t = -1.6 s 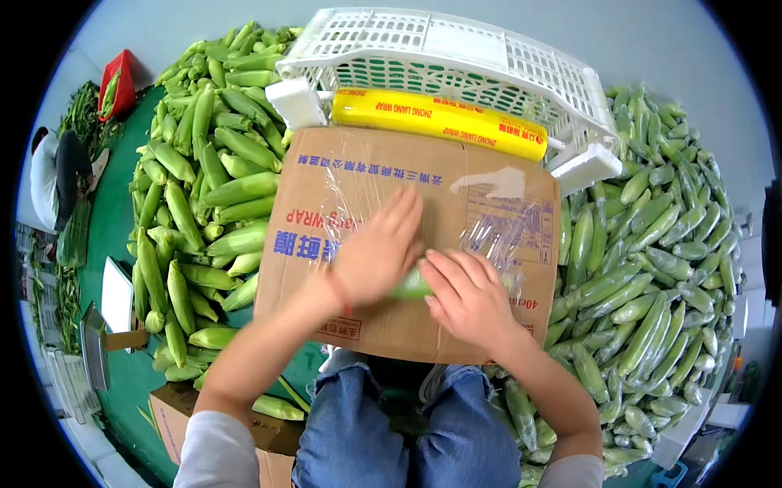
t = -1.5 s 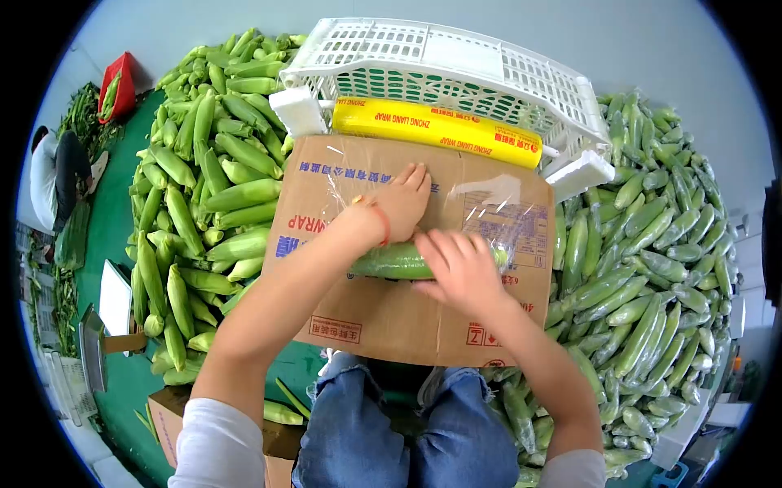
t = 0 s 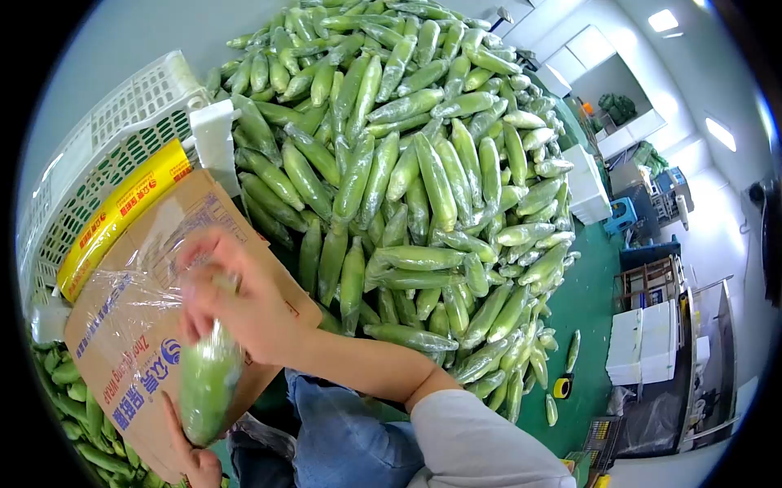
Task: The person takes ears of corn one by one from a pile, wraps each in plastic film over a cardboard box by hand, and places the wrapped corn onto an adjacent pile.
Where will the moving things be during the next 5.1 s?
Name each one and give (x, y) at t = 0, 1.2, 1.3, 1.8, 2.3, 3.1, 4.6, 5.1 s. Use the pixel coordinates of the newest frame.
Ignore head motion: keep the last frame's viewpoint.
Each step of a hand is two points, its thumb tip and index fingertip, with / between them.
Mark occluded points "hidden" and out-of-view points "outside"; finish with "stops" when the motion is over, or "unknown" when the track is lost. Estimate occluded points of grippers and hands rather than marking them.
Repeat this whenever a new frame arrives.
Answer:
green ear of corn: (125, 487) (125, 487) (125, 487) (125, 487) (158, 429) (161, 374) (151, 423) (194, 407)
left hand: (189, 421)/(167, 387) (119, 406)/(113, 403) (162, 456)/(157, 452) (181, 462)/(166, 460) (186, 453)/(152, 427) (147, 354)/(145, 349) (92, 368)/(98, 363) (185, 416)/(215, 409)
right hand: (191, 283)/(180, 244) (227, 291)/(227, 292) (278, 327)/(280, 326) (285, 349)/(287, 348) (276, 361)/(279, 356) (173, 361)/(172, 331) (163, 391)/(172, 419) (136, 379)/(121, 355)

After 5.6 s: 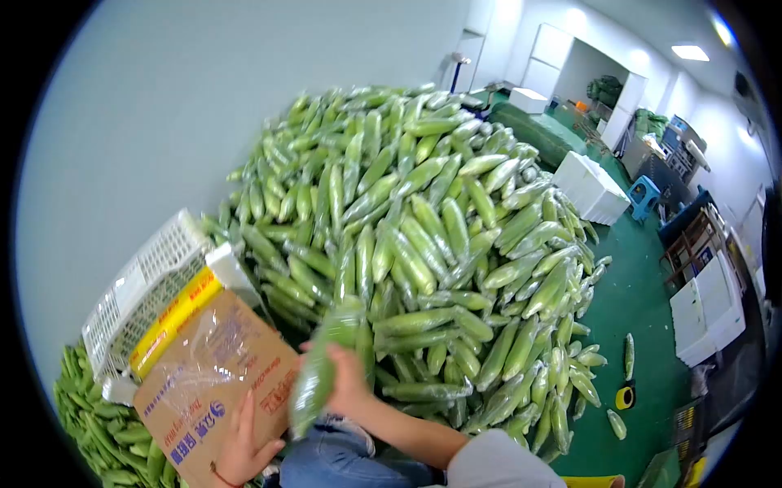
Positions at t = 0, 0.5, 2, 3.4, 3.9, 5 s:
green ear of corn: (324, 366) (482, 274) hidden hidden hidden hidden
green ear of corn: hidden hidden hidden (221, 423) (202, 425) (270, 466)
left hand: (276, 445)/(249, 398) (310, 463)/(279, 424) (188, 426)/(183, 423) (220, 447)/(208, 424) (180, 448)/(174, 445) (190, 391)/(175, 369)
right hand: (324, 350)/(310, 345) (477, 298)/(477, 272) (257, 361)/(258, 359) (275, 426)/(272, 419) (215, 410)/(211, 392) (284, 464)/(272, 445)

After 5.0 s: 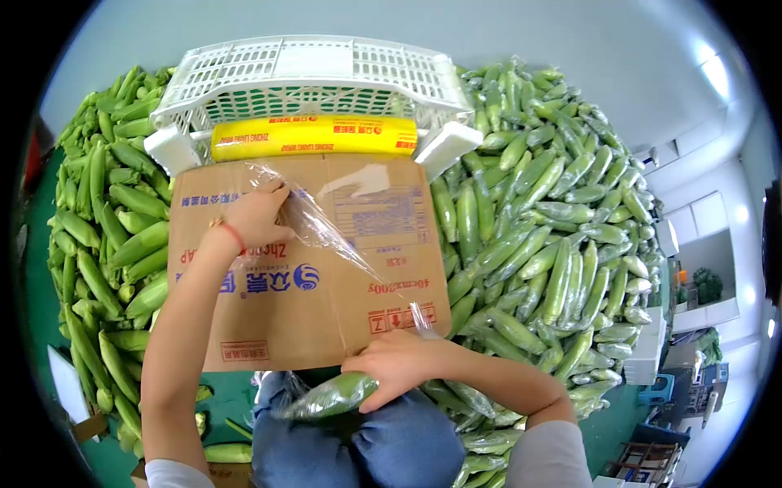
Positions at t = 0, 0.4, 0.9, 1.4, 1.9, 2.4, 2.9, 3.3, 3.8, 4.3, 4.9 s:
green ear of corn: (336, 395) (333, 338) (341, 317) (508, 369) hidden hidden hidden hidden hidden hidden hidden
green ear of corn: hidden hidden hidden hidden hidden hidden hidden (204, 327) (292, 296) (306, 302) (286, 314)
left hand: (291, 233)/(290, 190) (255, 249)/(262, 199) (249, 310)/(271, 318) (430, 374)/(459, 344) (237, 239)/(234, 220) (189, 367)/(181, 362) (170, 325)/(168, 321) (208, 373)/(171, 333) (277, 337)/(271, 311) (294, 310)/(283, 276) (285, 221)/(283, 188)
right hand: (368, 409)/(355, 370) (328, 289)/(334, 384) (409, 291)/(409, 266) (523, 361)/(509, 353) (375, 253)/(378, 234) (402, 333)/(404, 337) (401, 331)/(403, 333) (397, 332)/(401, 331) (331, 290)/(340, 267) (331, 274)/(351, 286) (313, 335)/(299, 287)

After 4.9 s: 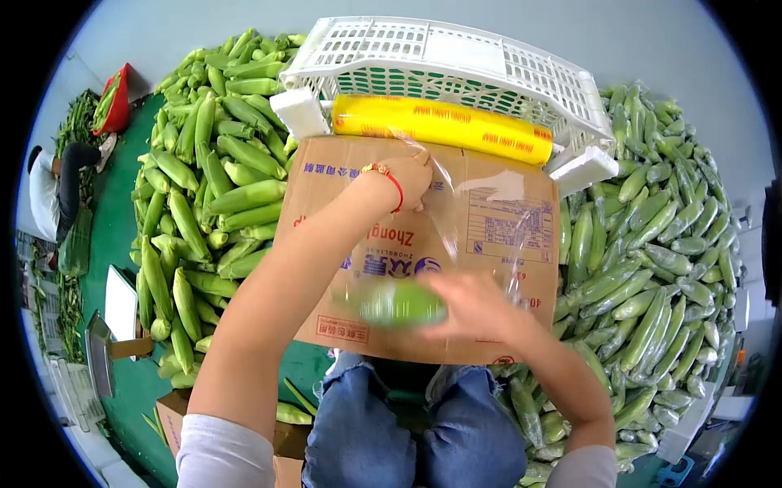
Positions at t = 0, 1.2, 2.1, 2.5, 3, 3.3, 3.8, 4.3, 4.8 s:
green ear of corn: (401, 304) (490, 352) hidden hidden hidden hidden hidden hidden hidden
green ear of corn: (211, 283) (211, 283) (211, 283) (211, 283) (218, 284) (355, 315) (417, 286) (427, 331) (401, 227)
left hand: (415, 209)/(418, 175) (455, 390)/(445, 308) (373, 202)/(375, 191) (283, 340)/(277, 337) (216, 284)/(225, 281) (318, 340)/(319, 302) (361, 329)/(353, 292) (419, 355)/(406, 302) (401, 204)/(415, 158)
right hand: (422, 331)/(421, 280) (547, 291)/(548, 249) (503, 256)/(505, 244) (503, 351)/(504, 353) (496, 356)/(495, 356) (492, 354)/(492, 352) (444, 291)/(454, 268) (426, 305)/(446, 307) (414, 251)/(417, 208)

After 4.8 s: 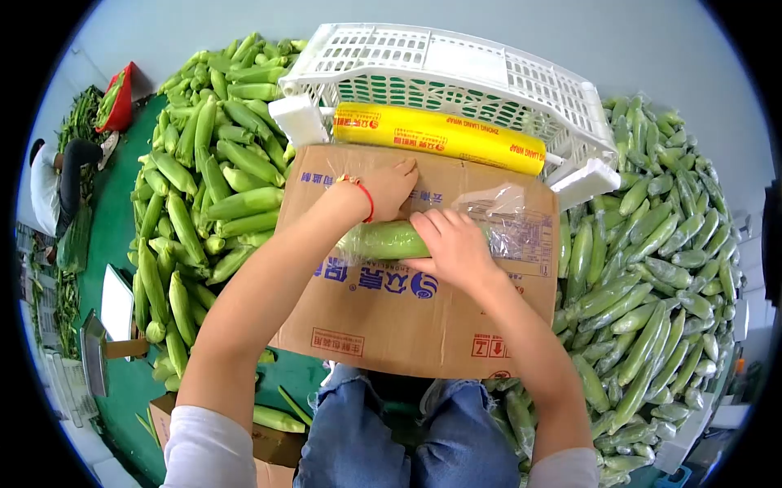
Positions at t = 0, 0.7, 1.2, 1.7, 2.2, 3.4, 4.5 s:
green ear of corn: (397, 240) (438, 331) (482, 331) (555, 328) hidden hidden hidden
green ear of corn: (178, 306) (178, 306) (178, 306) (178, 306) (178, 306) (186, 262) (422, 282)
left hand: (398, 216)/(414, 169) (417, 273)/(427, 218) (379, 295)/(407, 324) (495, 376)/(517, 313) (367, 269)/(364, 227) (196, 286)/(177, 258) (407, 249)/(404, 243)
right hand: (410, 264)/(414, 221) (467, 312)/(404, 361) (565, 291)/(561, 264) (557, 316)/(534, 300) (563, 296)/(593, 265) (501, 353)/(502, 354) (465, 268)/(471, 265)

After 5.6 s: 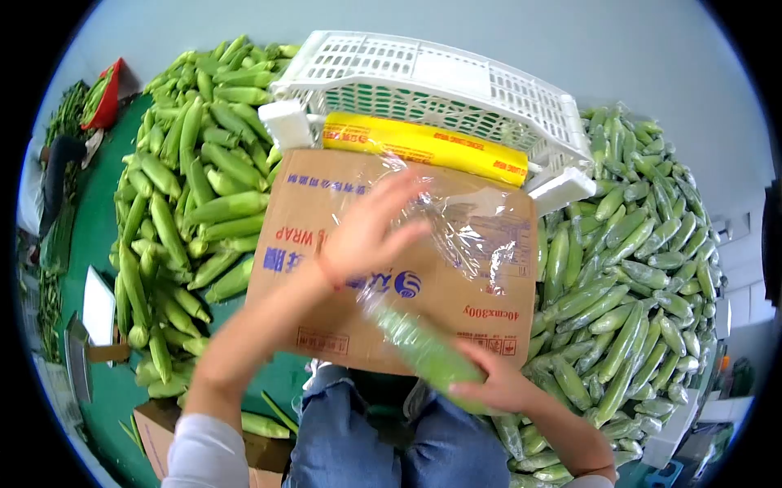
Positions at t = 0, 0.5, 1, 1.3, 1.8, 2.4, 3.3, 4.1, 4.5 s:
green ear of corn: (428, 350) (427, 308) (529, 356) (564, 357) hidden hidden hidden hidden hidden
green ear of corn: (210, 350) (210, 350) (210, 350) (210, 350) (210, 350) (210, 350) (443, 333) (431, 322) (387, 258)
left hand: (423, 233)/(426, 183) (386, 229)/(383, 201) (408, 402)/(406, 335) (474, 383)/(514, 347) (357, 251)/(353, 214) (254, 363)/(234, 359) (397, 352)/(427, 324) (422, 306)/(413, 294) (407, 202)/(417, 168)
right hand: (452, 385)/(441, 349) (468, 318)/(412, 318) (557, 309)/(552, 269) (560, 359)/(538, 344) (496, 296)/(502, 262) (484, 366)/(484, 368) (489, 375)/(488, 359) (434, 303)/(443, 301) (413, 297)/(420, 253)

